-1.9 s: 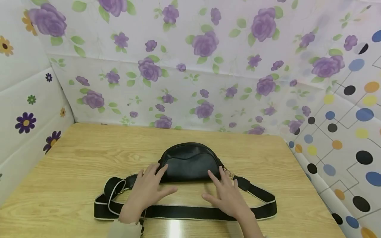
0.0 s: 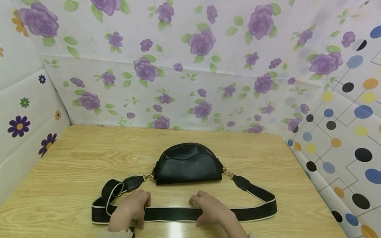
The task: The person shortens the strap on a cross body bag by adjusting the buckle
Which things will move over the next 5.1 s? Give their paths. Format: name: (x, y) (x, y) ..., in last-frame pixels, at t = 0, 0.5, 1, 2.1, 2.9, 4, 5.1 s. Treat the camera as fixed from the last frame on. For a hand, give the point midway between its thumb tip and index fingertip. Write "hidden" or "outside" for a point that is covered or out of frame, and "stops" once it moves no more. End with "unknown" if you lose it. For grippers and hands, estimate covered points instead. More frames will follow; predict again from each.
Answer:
black crossbody bag strap with buckle: (173, 214) (173, 218) (173, 216) (175, 209) (180, 203) (179, 202) (182, 205)
left hand: (145, 214) (146, 213) (153, 209) (173, 204) (178, 200) (175, 199) (180, 200)
right hand: (190, 212) (192, 214) (181, 212) (173, 203) (176, 199) stops

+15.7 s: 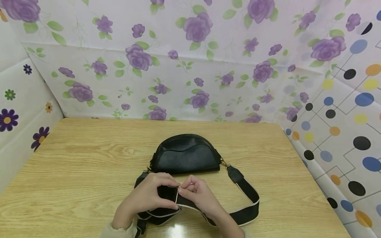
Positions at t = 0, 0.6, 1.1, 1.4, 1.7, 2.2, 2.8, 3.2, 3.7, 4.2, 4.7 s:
right hand: (178, 188) (178, 190) (177, 187) (180, 188) (180, 189) (179, 188) (181, 188) (182, 187) (180, 186) (179, 186) (185, 186)

